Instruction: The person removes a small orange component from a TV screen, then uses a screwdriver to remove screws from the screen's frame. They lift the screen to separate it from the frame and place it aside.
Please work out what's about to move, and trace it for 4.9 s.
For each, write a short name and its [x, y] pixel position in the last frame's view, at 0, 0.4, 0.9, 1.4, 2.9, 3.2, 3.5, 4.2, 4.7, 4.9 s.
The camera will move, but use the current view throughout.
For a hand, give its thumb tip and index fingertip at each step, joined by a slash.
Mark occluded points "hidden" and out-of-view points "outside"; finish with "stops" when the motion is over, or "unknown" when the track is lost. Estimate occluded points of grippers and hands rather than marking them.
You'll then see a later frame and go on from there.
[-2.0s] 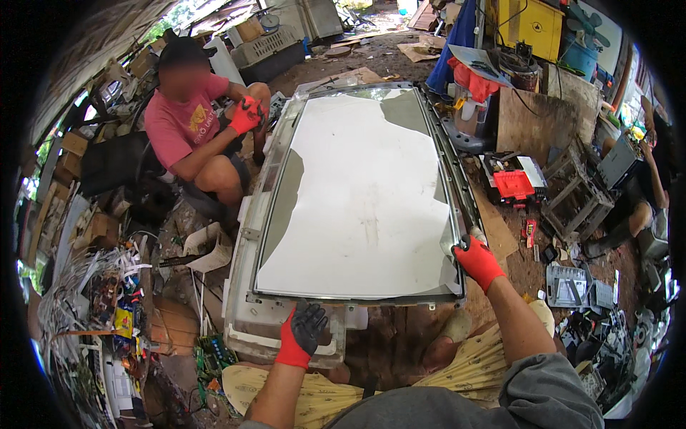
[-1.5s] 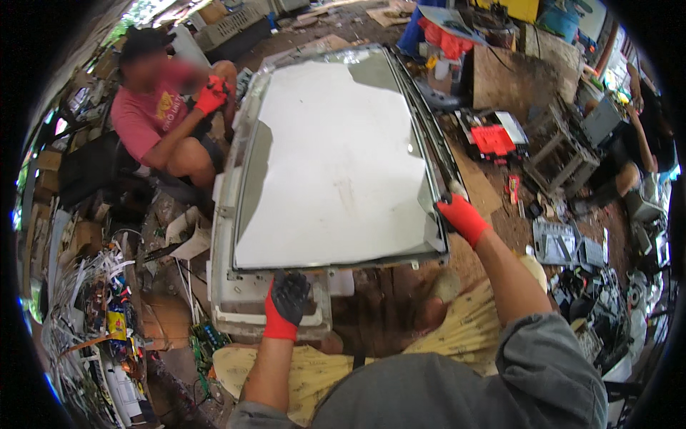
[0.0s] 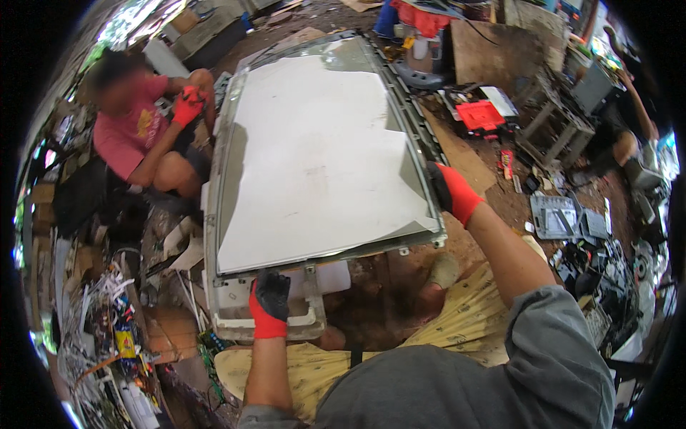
TV screen panel with white sheet and metal rim: [316, 154] [294, 154] [291, 157] [302, 158] [249, 60] [228, 59] [205, 70] [255, 125] [311, 161] [306, 161]
left hand: [259, 274]/[266, 276] [257, 279]/[263, 283] [249, 281]/[253, 283] [227, 280]/[236, 269] [118, 147]/[129, 127] [119, 132]/[134, 110] [123, 140]/[137, 127] [178, 232]/[184, 214] [223, 279]/[227, 270] [218, 283]/[217, 268]
right hand: [427, 165]/[420, 175] [424, 166]/[418, 178] [424, 167]/[420, 179] [407, 173]/[395, 189] [460, 43]/[441, 44] [462, 36]/[439, 24] [465, 44]/[434, 34] [464, 101]/[447, 95] [427, 173]/[413, 164] [421, 170]/[406, 163]

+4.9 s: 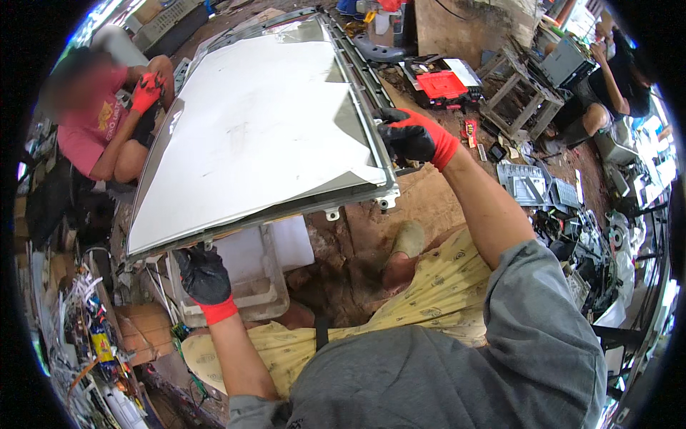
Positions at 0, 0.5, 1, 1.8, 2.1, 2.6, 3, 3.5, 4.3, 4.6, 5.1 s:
TV screen panel with white sheet and metal rim: [257, 123] [255, 127] [253, 135] [261, 140] [247, 138] [254, 137] [245, 133] [243, 131] [251, 145] [256, 147] [255, 151]
blue-handled screwdriver: [339, 167] [339, 167] [339, 167] [339, 167] [339, 167] hidden hidden hidden [411, 236] [424, 291] [416, 285]
left hand: [177, 262]/[175, 245] [183, 260]/[170, 245] [189, 264]/[180, 248] [208, 267]/[202, 248] [175, 267]/[168, 248] [184, 265]/[176, 247] [180, 269]/[169, 249] [178, 267]/[165, 246] [208, 267]/[209, 261] stops
right hand: [378, 127]/[363, 121] [365, 141]/[355, 139] [386, 136]/[389, 126] [396, 138]/[399, 126] [366, 160]/[359, 148] [351, 168]/[346, 160] [365, 167]/[352, 156] [362, 173]/[360, 169] [420, 220]/[407, 198] [414, 285]/[410, 259] [403, 291]/[402, 274]

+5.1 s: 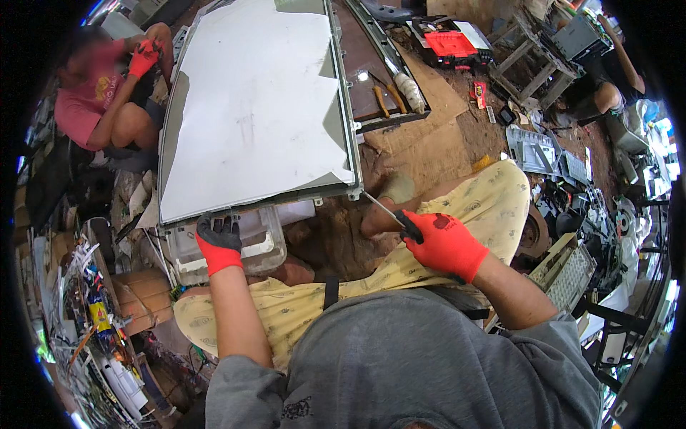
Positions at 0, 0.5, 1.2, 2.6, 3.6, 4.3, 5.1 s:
blue-handled screwdriver: [423, 234] [426, 191] [426, 194] [438, 178] [427, 183] stops
left hand: [208, 215]/[211, 211] [310, 203]/[328, 201] [312, 187]/[327, 191] [306, 188]/[320, 198] [302, 189]/[320, 198] [303, 192]/[315, 191] [316, 189]/[325, 185]
right hand: [410, 240]/[409, 222] [427, 199]/[413, 185] [412, 202]/[400, 184] [424, 185]/[416, 178] [413, 190]/[401, 181] [416, 187]/[414, 183] [385, 187]/[383, 178]

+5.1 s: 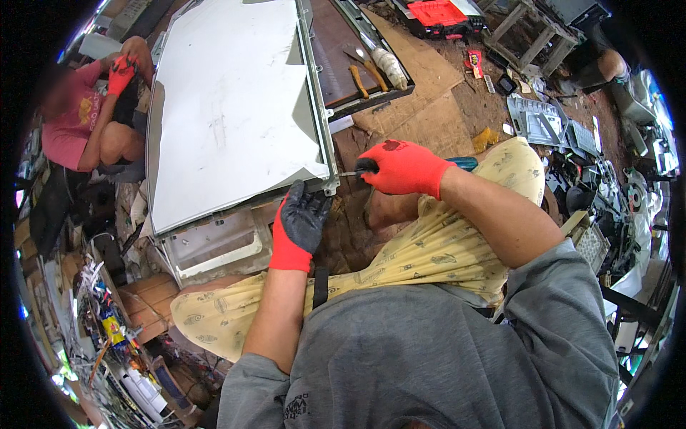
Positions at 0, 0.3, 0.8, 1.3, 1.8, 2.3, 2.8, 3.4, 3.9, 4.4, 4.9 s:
blue-handled screwdriver: [413, 167] [415, 167] [415, 163] [403, 166] [397, 168] [405, 168] [399, 163] [394, 168] [398, 163] stops
left hand: [296, 186]/[305, 180] [298, 186]/[306, 181] [300, 184]/[311, 177] [301, 184]/[313, 178] [296, 185]/[307, 180] [292, 188]/[303, 184] [292, 187]/[303, 181] [295, 187]/[307, 180] [293, 189]/[307, 182] [291, 189]/[303, 182] [296, 204]/[309, 197]
right hand: [366, 176]/[365, 167] [365, 176]/[370, 171] [359, 177]/[366, 168] [364, 175]/[366, 167] [355, 175]/[356, 168] [353, 182]/[357, 173] [356, 174]/[355, 162] [356, 169]/[352, 164] [356, 176]/[356, 170] stops

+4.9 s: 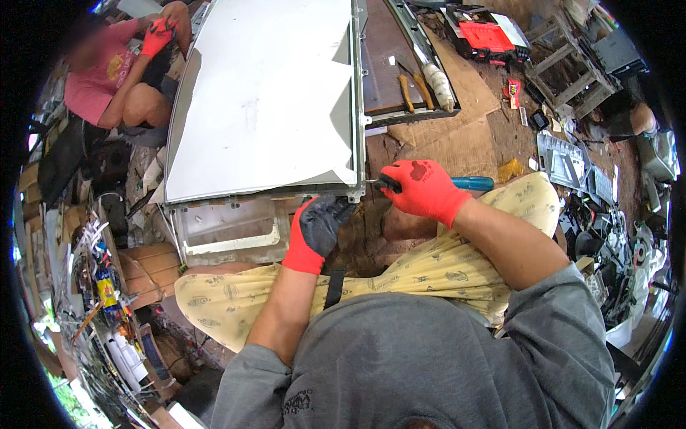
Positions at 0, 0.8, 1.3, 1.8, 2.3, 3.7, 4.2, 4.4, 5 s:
TV screen panel with white sheet and metal rim: [270, 90] [264, 74] [252, 73] [241, 91] [236, 96] [263, 81] [266, 75] stops
blue-handled screwdriver: [433, 182] [446, 160] [409, 61] [395, 73] stops
left hand: [322, 202]/[337, 197] [328, 202]/[340, 197] [331, 206]/[332, 192] [302, 191]/[307, 180] [296, 192]/[304, 175] [275, 202]/[280, 190] [273, 203]/[279, 190] stops
right hand: [389, 189]/[391, 182] [410, 156]/[407, 144] [399, 93]/[373, 80] [425, 102]/[406, 90] [392, 90]/[371, 76] [371, 143]/[368, 154] [362, 129]/[357, 148] stops

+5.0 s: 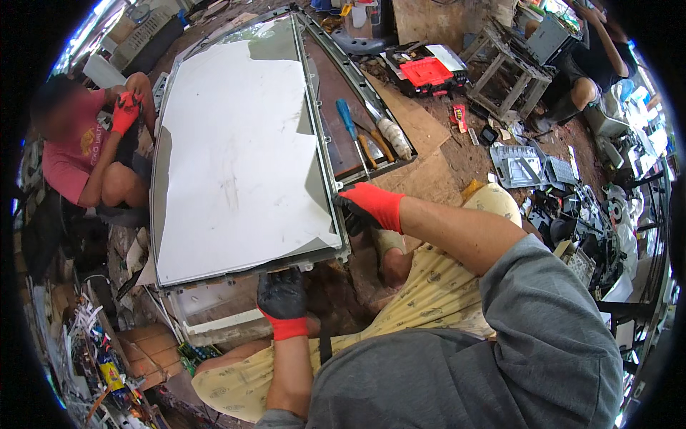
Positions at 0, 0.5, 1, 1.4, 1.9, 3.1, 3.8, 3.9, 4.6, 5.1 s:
TV screen panel with white sheet and metal rim: [240, 153] [235, 148] [225, 148] [219, 169] [215, 173] [230, 165] [236, 155] [232, 152] [235, 144] [245, 134]
left hand: [261, 276]/[267, 264] [255, 279]/[262, 265] [260, 274]/[265, 262] [260, 272]/[265, 257] [268, 269]/[269, 259] [253, 268]/[260, 256] [275, 267]/[281, 257] [274, 266]/[280, 256] [256, 263]/[268, 249] [251, 264]/[263, 250]
right hand: [334, 195]/[335, 213] [335, 192]/[337, 210] [336, 190]/[336, 207] [343, 188]/[335, 202] [341, 190]/[335, 202] [336, 195]/[333, 207] [351, 208]/[354, 197] [342, 212]/[338, 198] [341, 169]/[342, 187] [330, 183]/[316, 207]

